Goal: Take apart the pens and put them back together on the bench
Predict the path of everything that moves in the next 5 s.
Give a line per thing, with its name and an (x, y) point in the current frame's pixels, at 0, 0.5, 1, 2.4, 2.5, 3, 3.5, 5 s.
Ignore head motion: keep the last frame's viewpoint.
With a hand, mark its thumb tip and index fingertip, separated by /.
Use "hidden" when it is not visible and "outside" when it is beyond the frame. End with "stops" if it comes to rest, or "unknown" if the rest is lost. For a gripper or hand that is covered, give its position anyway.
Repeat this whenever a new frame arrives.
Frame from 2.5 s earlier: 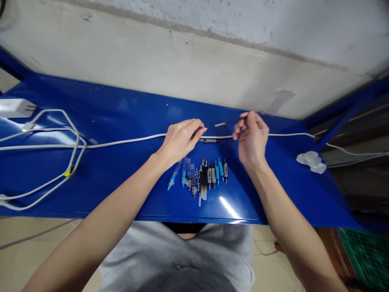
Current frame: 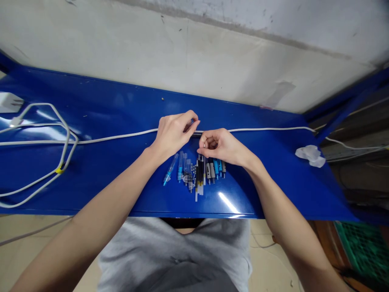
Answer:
clear pen barrel with dark grip: (189, 125) (188, 125) (167, 160) (161, 166) stops
clear-barrelled black pen: (196, 135) (196, 135) (196, 135) (193, 129) (194, 127) (202, 123) (197, 126) (198, 129)
left hand: (196, 122)/(195, 123) (195, 120)/(194, 121) (176, 139)/(171, 142) (174, 106)/(185, 108) (184, 107)/(192, 108) (202, 121)/(197, 121) (189, 123)/(186, 129) (196, 124)/(191, 134)
right hand: (197, 153)/(204, 152) (194, 160)/(205, 159) (198, 138)/(208, 148) (207, 131)/(207, 132) (207, 129)/(207, 131) (214, 115)/(213, 133) (207, 124)/(204, 134) (202, 128)/(199, 131)

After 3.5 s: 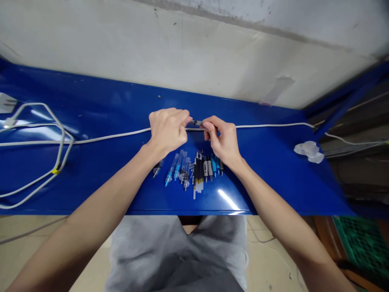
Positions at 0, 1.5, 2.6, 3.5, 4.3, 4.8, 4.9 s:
clear-barrelled black pen: (194, 123) (195, 126) (190, 120) (171, 110) stops
black pen top with clip: hidden hidden (207, 121) (222, 121) (223, 125) stops
left hand: (186, 120)/(184, 127) (194, 121)/(189, 131) (199, 120)/(197, 118) (186, 111)/(186, 116) (190, 112)/(188, 114) stops
right hand: (204, 121)/(201, 131) (200, 125)/(196, 129) (207, 122)/(199, 122) (215, 114)/(213, 120) (213, 114)/(213, 122) (215, 113)/(216, 126) (216, 112)/(217, 129)

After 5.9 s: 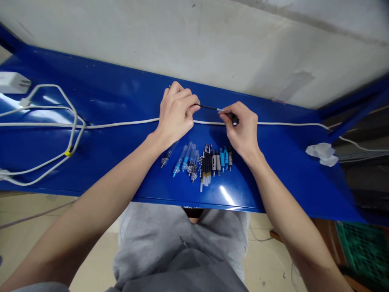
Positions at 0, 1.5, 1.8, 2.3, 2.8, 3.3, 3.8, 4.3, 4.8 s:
clear-barrelled black pen: (184, 103) (181, 101) (182, 100) (183, 102) (183, 102) (193, 111) stops
black pen top with clip: (233, 118) (211, 159) (211, 160) (254, 142) (237, 156) stops
black ink refill: (210, 108) (209, 104) (210, 104) (212, 104) (214, 103) (218, 108) (239, 119) (216, 140) (211, 153)
left hand: (204, 104)/(198, 109) (193, 102)/(195, 107) (194, 101)/(195, 107) (196, 103)/(198, 108) (198, 102)/(199, 108) (208, 110)/(206, 114) (204, 108)/(203, 113) (202, 107)/(200, 112) (202, 108)/(200, 114)
right hand: (223, 114)/(220, 118) (200, 159)/(198, 164) (198, 160)/(198, 162) (246, 138)/(245, 144) (237, 128)/(238, 130) (228, 102)/(225, 105) (267, 87)/(250, 109) (214, 116)/(215, 131) (208, 128)/(211, 138)

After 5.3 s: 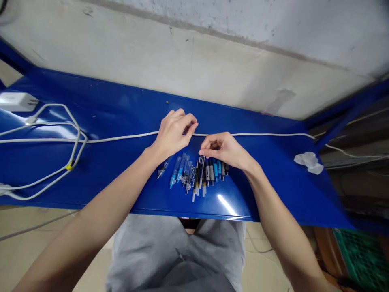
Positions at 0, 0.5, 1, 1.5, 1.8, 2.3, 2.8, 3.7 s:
clear-barrelled black pen: (187, 129) (187, 129) (187, 129) (186, 129) (187, 129) (186, 129) (171, 129) (161, 168)
left hand: (195, 124)/(194, 127) (195, 123)/(194, 127) (195, 123)/(193, 127) (195, 123)/(194, 126) (195, 123)/(195, 126) (195, 123)/(195, 126) (177, 127)/(175, 126) (172, 102)/(173, 109)
right hand: (197, 155)/(203, 154) (196, 162)/(202, 160) (199, 165)/(200, 161) (199, 153)/(201, 152) (214, 131)/(210, 132) (215, 132)/(210, 132) (223, 129)/(214, 126) (224, 129)/(216, 127)

